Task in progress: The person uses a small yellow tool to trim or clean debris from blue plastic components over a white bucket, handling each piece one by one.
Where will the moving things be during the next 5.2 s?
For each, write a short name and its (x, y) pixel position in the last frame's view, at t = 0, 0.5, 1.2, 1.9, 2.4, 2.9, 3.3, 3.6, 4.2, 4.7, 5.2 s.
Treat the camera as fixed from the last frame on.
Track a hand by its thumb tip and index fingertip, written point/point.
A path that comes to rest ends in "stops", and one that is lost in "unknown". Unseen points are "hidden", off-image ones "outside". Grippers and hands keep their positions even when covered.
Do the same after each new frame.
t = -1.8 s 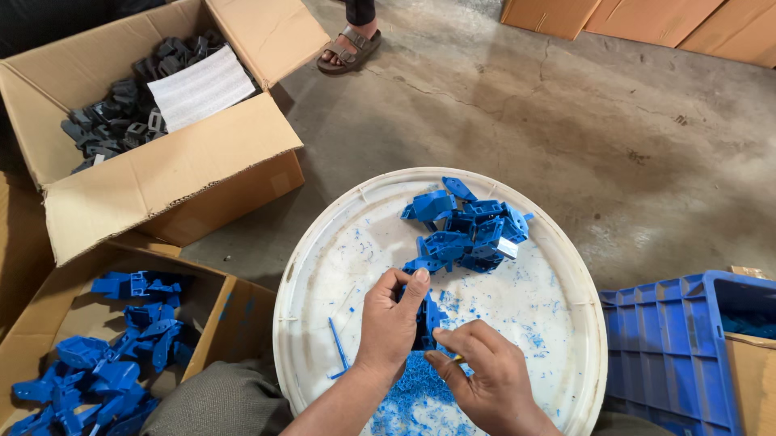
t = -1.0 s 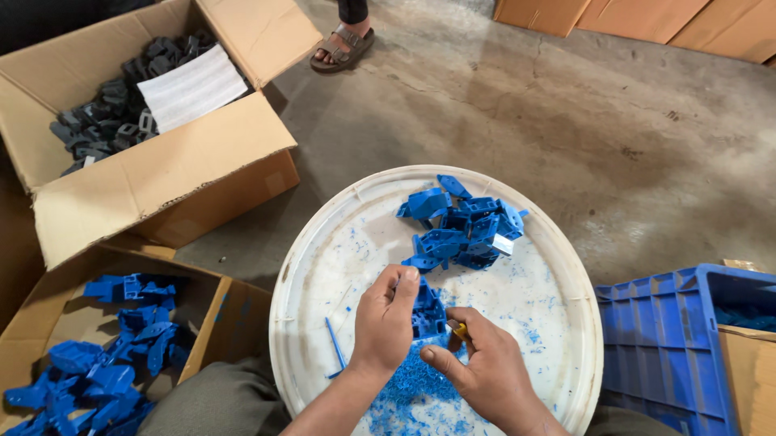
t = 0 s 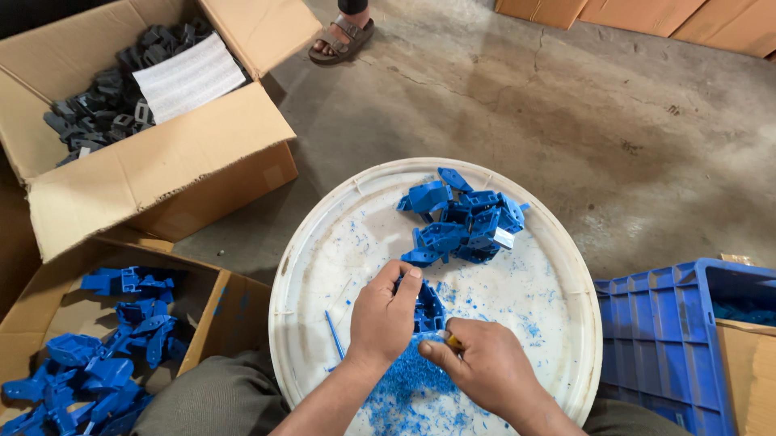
blue plastic housing: (426, 308) (428, 302) (433, 322) (427, 326) (427, 328) (427, 327) (427, 326) (428, 325) (426, 311) (433, 315) (432, 315)
yellow utility knife: (455, 343) (467, 313) (460, 312) (454, 323) (449, 332) (449, 337) (447, 345) (445, 347) (462, 326) (463, 313) (460, 316)
left hand: (415, 270)/(417, 283) (434, 273)/(416, 276) (422, 285)/(422, 290) (419, 289)/(417, 291) (417, 289)/(415, 287) (417, 290)/(415, 290) (417, 289)/(414, 290) (416, 288)/(414, 289) (411, 282)/(418, 283) (419, 280)/(427, 298) (422, 280)/(429, 302)
right hand: (420, 346)/(461, 355) (442, 322)/(442, 317) (420, 363)/(445, 311) (413, 365)/(453, 329) (411, 359)/(451, 341) (411, 362)/(457, 349) (412, 359)/(450, 357) (411, 357)/(445, 354) (436, 330)/(449, 338) (427, 331)/(454, 320) (428, 331)/(460, 329)

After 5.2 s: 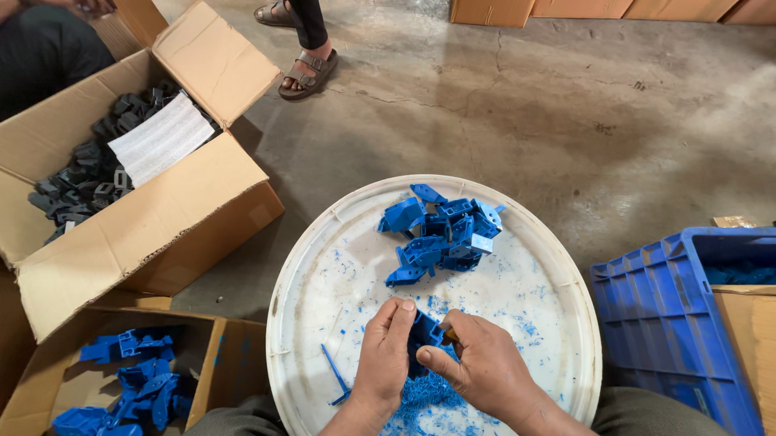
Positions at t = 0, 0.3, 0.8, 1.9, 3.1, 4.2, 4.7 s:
blue plastic housing: (423, 338) (424, 336) (423, 334) (413, 323) (413, 331) (425, 348) (422, 344)
right hand: (418, 356)/(453, 348) (421, 351)/(444, 359) (419, 358)/(448, 336) (418, 356)/(447, 347) (416, 362)/(448, 346) (412, 394)/(447, 348) (410, 389)/(444, 348)

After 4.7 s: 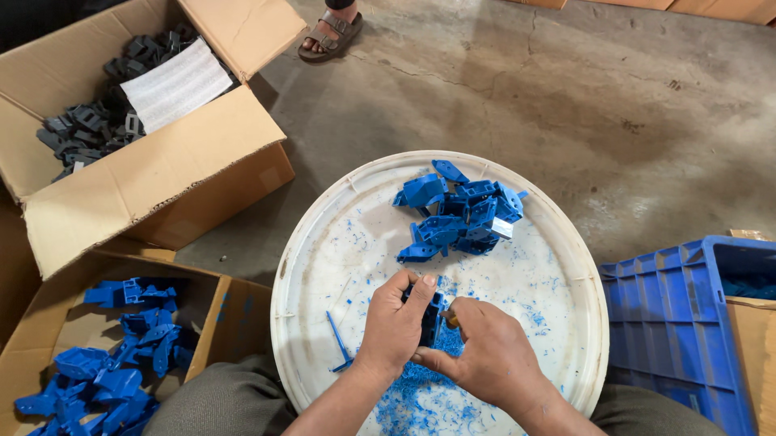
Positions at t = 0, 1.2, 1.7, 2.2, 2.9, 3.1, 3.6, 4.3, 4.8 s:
blue plastic housing: (430, 317) (427, 311) (420, 303) (419, 298) (419, 297) (419, 296) (423, 298) (424, 300) (423, 305)
yellow utility knife: (452, 319) (456, 333) (454, 334) (451, 317) (450, 323) (450, 326) (459, 308) (458, 311) (456, 314)
left hand: (429, 279)/(432, 299) (422, 272)/(427, 294) (398, 262)/(408, 283) (388, 269)/(408, 281) (386, 269)/(406, 281) (388, 266)/(409, 278) (410, 264)/(410, 277) (412, 266)/(412, 285) (415, 266)/(409, 290)
right hand: (416, 359)/(452, 324) (415, 352)/(449, 337) (415, 345)/(455, 344) (419, 326)/(455, 330) (421, 322)/(450, 331) (422, 324)/(449, 339) (422, 333)/(449, 307) (421, 335)/(451, 317) (418, 342)/(450, 318)

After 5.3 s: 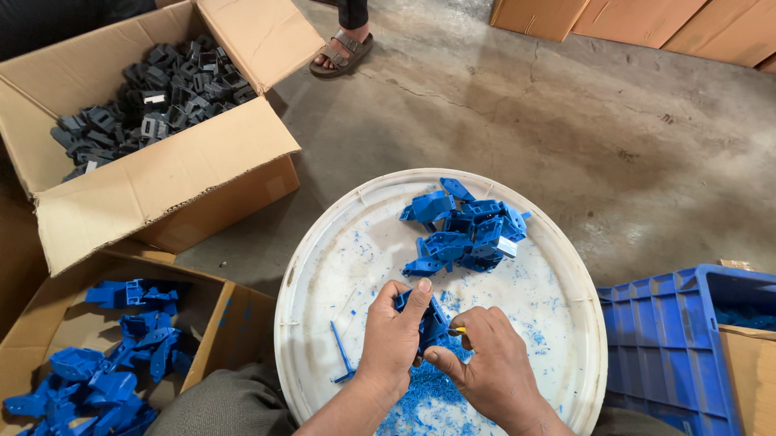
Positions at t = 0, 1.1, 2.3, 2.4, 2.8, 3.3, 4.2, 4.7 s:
yellow utility knife: (462, 329) (458, 333) (475, 336) (475, 338) (476, 348) (464, 350) (473, 331) (467, 326)
left hand: (425, 281)/(418, 305) (428, 284)/(415, 310) (439, 290)/(424, 311) (442, 294)/(426, 313) (437, 292)/(430, 306) (429, 287)/(426, 303) (431, 285)/(424, 305) (440, 295)/(427, 314)
right hand: (423, 355)/(455, 333) (423, 353)/(453, 338) (422, 369)/(454, 336) (422, 371)/(458, 348) (424, 371)/(465, 363) (442, 351)/(438, 335) (445, 354)/(449, 319) (440, 338)/(444, 332)

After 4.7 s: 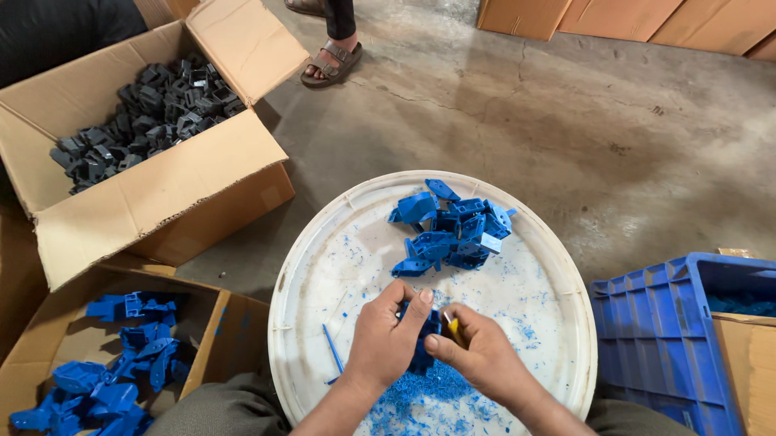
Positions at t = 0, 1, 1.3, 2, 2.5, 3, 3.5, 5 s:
blue plastic housing: (423, 337) (373, 305) (393, 316) (391, 317) (389, 315) (387, 311) (397, 309) (392, 322)
yellow utility knife: (455, 328) (429, 347) (415, 343) (416, 342) (411, 345) (417, 343) (437, 320) (407, 355)
left hand: (425, 299)/(414, 318) (364, 282)/(361, 286) (383, 293)/(380, 302) (379, 294)/(377, 302) (375, 292)/(375, 301) (373, 288)/(371, 292) (391, 285)/(392, 280) (386, 300)/(379, 305)
right hand: (428, 342)/(434, 336) (431, 359)/(414, 347) (421, 357)/(409, 360) (423, 363)/(414, 346) (418, 364)/(411, 341) (424, 361)/(423, 345) (438, 336)/(432, 328) (419, 377)/(411, 353)

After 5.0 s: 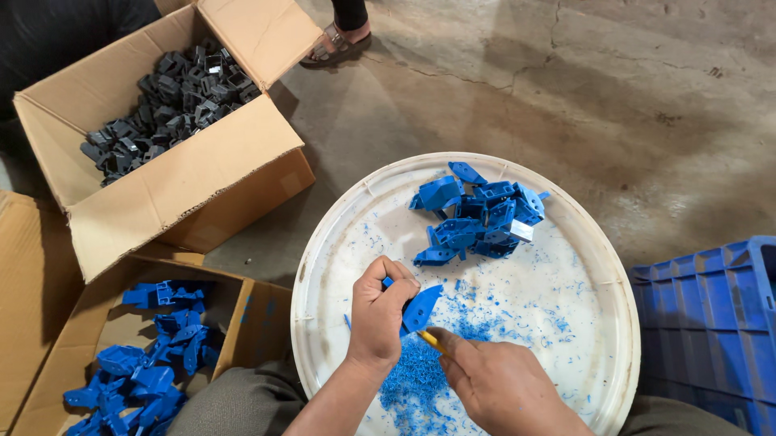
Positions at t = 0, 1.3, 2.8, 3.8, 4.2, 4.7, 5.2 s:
blue plastic housing: (417, 308) (425, 299) (429, 319) (431, 310) (431, 309) (426, 298) (426, 307)
yellow utility knife: (433, 340) (445, 328) (452, 333) (453, 326) (452, 316) (463, 301) (455, 317)
left hand: (411, 285)/(404, 291) (414, 273)/(406, 289) (444, 365)/(449, 309) (459, 357)/(451, 302) (470, 336)/(452, 302) (468, 329)/(446, 289) (454, 340)/(446, 289)
right hand: (445, 363)/(437, 338) (456, 351)/(457, 333) (461, 344)/(468, 338) (465, 342)/(461, 325) (468, 332)/(461, 309) (471, 314)/(459, 310) (465, 327)/(460, 312)

